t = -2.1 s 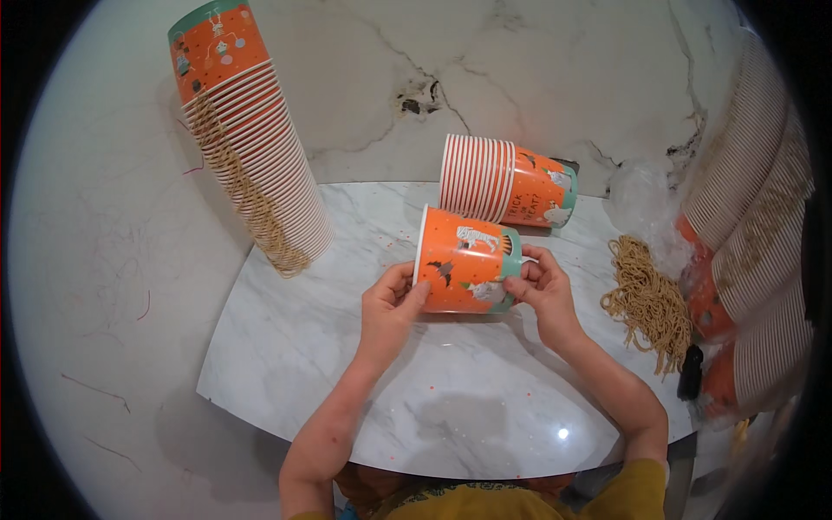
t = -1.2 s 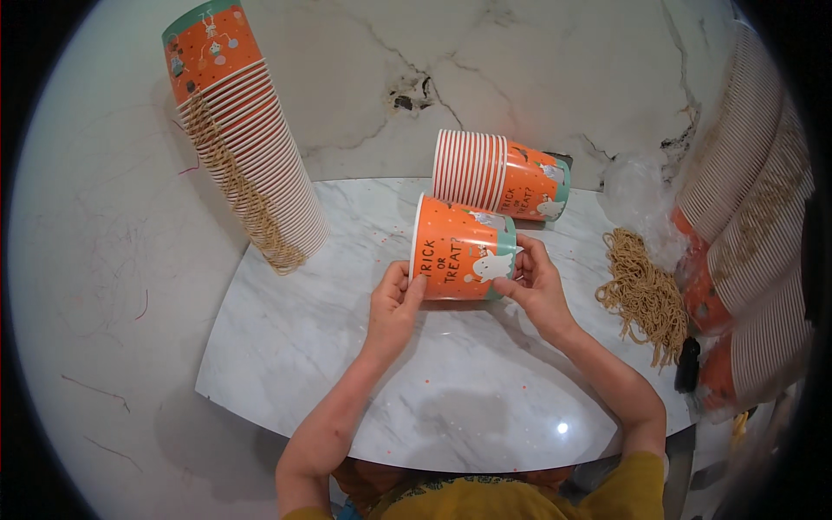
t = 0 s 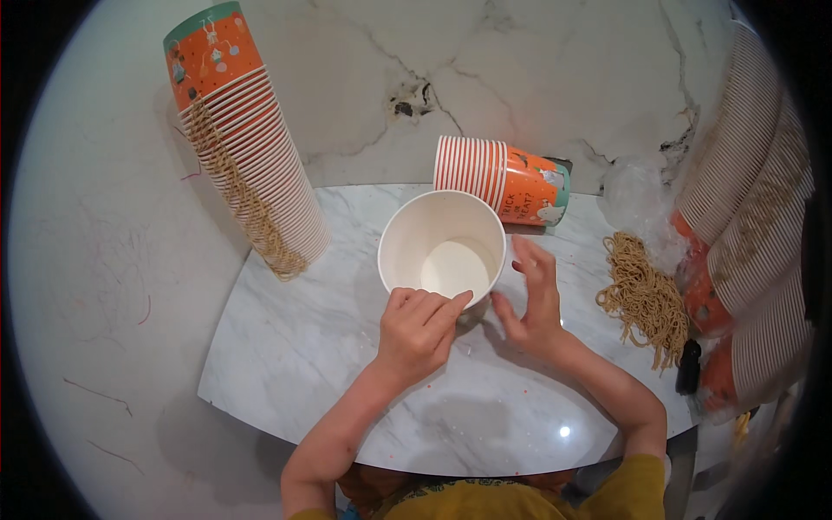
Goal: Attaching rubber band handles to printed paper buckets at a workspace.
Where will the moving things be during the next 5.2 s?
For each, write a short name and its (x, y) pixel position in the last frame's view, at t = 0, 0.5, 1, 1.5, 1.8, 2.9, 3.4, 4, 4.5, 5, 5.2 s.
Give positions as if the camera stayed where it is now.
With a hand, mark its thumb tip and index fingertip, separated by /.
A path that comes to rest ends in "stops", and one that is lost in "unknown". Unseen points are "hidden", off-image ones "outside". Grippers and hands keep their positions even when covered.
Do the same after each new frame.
orange printed paper bucket: (445, 256) (458, 267) (461, 265) (458, 268) (468, 270) (450, 273) (457, 272) (464, 277) (449, 267) (460, 271) (459, 269)
left hand: (447, 315)/(463, 299) (454, 318)/(460, 297) (452, 316)/(445, 294) (453, 320)/(457, 301) (447, 310)/(445, 282) (463, 317)/(384, 239) (441, 302)/(374, 235) (456, 337)/(402, 254) (452, 329)/(387, 248) (471, 317)/(397, 252) (458, 315)/(380, 249)
right hand: (498, 292)/(509, 245) (502, 303)/(505, 276) (518, 296)/(509, 268) (498, 312)/(499, 301) (526, 299)/(519, 290) (501, 282)/(522, 230) (520, 260)/(524, 226) (491, 344)/(506, 250) (481, 338)/(511, 238) (494, 303)/(517, 227) (493, 312)/(518, 228)

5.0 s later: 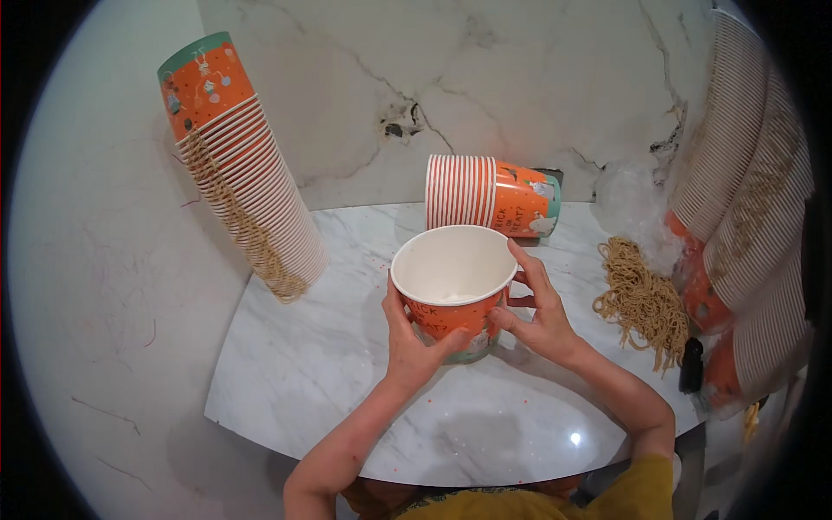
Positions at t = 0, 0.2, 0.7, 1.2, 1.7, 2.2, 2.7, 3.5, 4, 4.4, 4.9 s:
orange printed paper bucket: (455, 287) (453, 286) (458, 287) (452, 277) (429, 280) (434, 279) (439, 284) (454, 281) stops
left hand: (468, 332)/(394, 272) (455, 330)/(376, 270) (433, 316)/(399, 278) (413, 306)/(378, 276) (429, 328)/(437, 313) (426, 331)/(437, 318) (441, 335)/(445, 327) (439, 333)/(454, 318) (440, 330)/(453, 314) (442, 331)/(454, 314) (439, 329)/(445, 305)
right hand: (489, 317)/(509, 242) (489, 326)/(509, 243) (493, 328)/(506, 250) (489, 322)/(504, 251) (498, 315)/(494, 268) (495, 316)/(492, 267) (517, 293)/(515, 264) (629, 278)/(624, 270) (627, 273)/(627, 268) (581, 312)/(580, 303) (532, 357)/(533, 351)

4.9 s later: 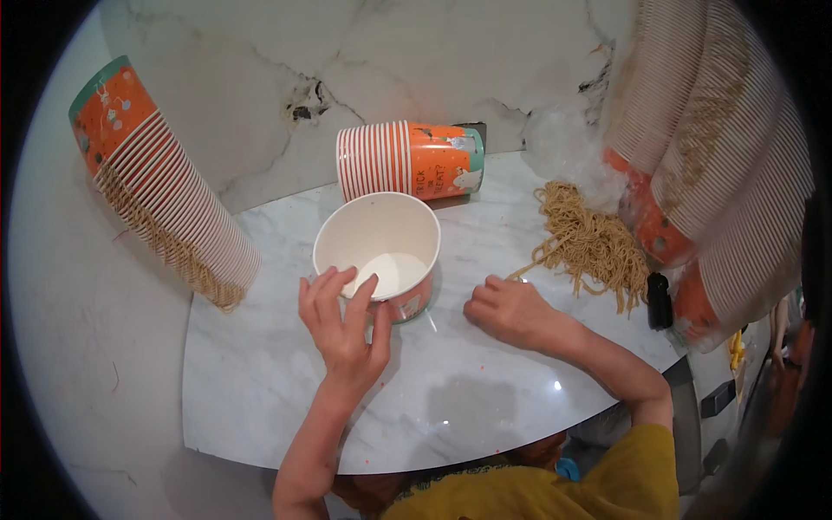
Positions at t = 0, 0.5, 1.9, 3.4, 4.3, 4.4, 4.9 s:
tan handle string: (524, 270) (527, 286) (514, 284) (435, 264) (447, 332) (438, 334) (411, 331)
left hand: (374, 308)/(371, 281) (468, 318)/(467, 299) (484, 275)/(483, 273) (418, 247)/(427, 252) (428, 296)/(438, 303) (416, 296)/(430, 302) (420, 307)/(433, 305)
right hand: (484, 319)/(483, 312) (511, 270)/(501, 254) (533, 276)/(532, 272) (567, 230)/(567, 225) (477, 301)/(466, 287) (466, 296)/(451, 284) (426, 312)/(419, 304)

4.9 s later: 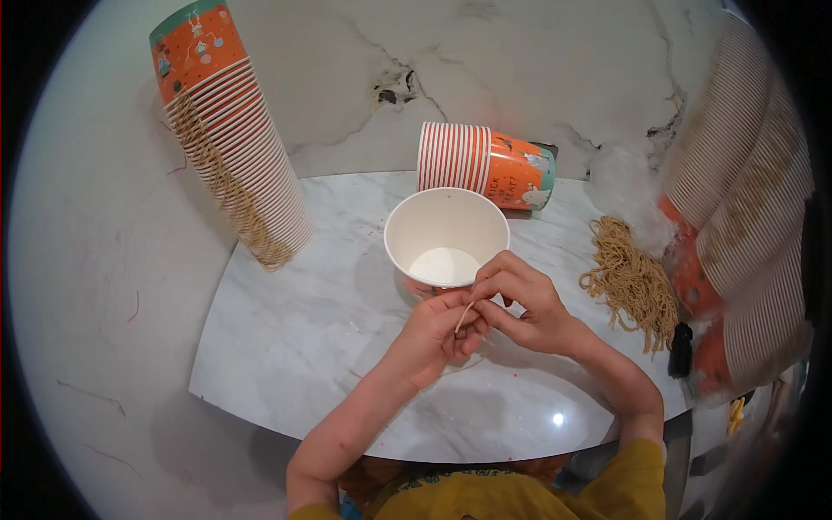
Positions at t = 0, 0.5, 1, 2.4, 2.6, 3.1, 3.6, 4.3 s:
orange printed paper bucket: (447, 244) (447, 244) (447, 244) (437, 249) (427, 247) (424, 245) (428, 245) (422, 253)
tan handle string: (462, 325) (493, 332) (467, 352) (572, 315) (566, 318) (557, 317) stops
left hand: (474, 305)/(486, 306) (450, 291)/(466, 293) (451, 296)/(453, 297) (425, 283)/(433, 272) (433, 282)/(439, 273) (449, 279)/(456, 262) (467, 278)/(462, 266) (461, 270)/(463, 273)
right hand: (480, 310)/(477, 301) (504, 296)/(507, 290) (479, 310)/(469, 287) (492, 298)/(495, 293) (482, 280)/(485, 275) (477, 274)/(483, 271) stops

